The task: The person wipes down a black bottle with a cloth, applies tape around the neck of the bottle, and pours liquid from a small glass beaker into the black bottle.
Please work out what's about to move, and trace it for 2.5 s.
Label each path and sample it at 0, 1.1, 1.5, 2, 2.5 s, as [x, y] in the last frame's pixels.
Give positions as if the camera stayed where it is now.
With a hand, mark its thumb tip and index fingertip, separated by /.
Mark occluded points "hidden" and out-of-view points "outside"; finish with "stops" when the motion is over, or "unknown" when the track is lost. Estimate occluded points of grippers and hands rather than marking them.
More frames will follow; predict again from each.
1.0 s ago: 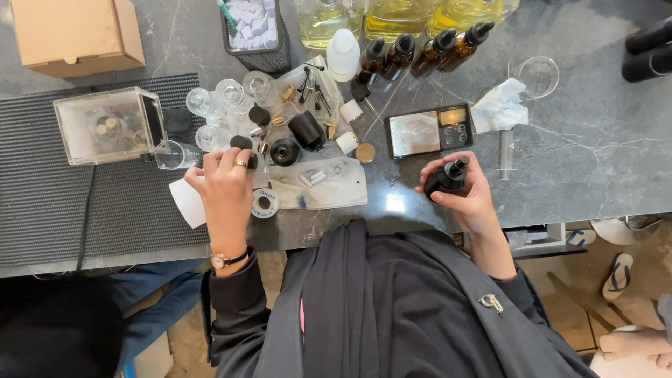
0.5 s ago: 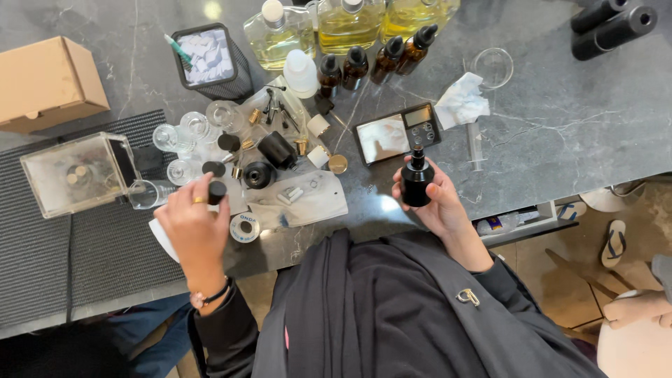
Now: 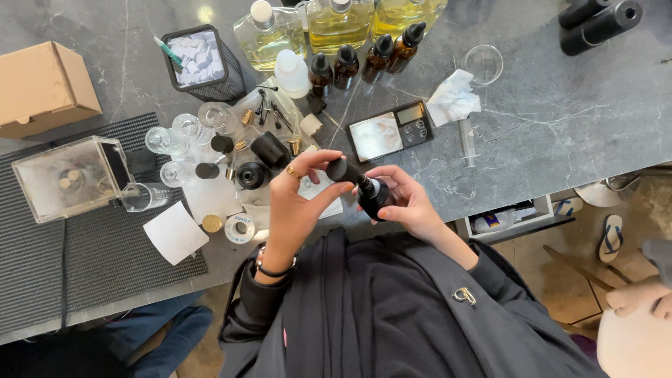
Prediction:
black spray bottle: [374, 197] [387, 184] [387, 184] [385, 188] [377, 203]
black bottle cap: [339, 170] [208, 194] [211, 201] stops
black bottle cap: [207, 170] [207, 170] [208, 170] [194, 180] [335, 202]
left hand: [353, 185]/[335, 153] [222, 202]/[213, 182] [212, 181]/[194, 164] [212, 189]/[185, 175] [335, 214]/[332, 188]
right hand: [379, 215]/[368, 173] [390, 199]/[387, 163] [388, 198]/[387, 163] [383, 205]/[380, 168] [364, 224]/[362, 185]

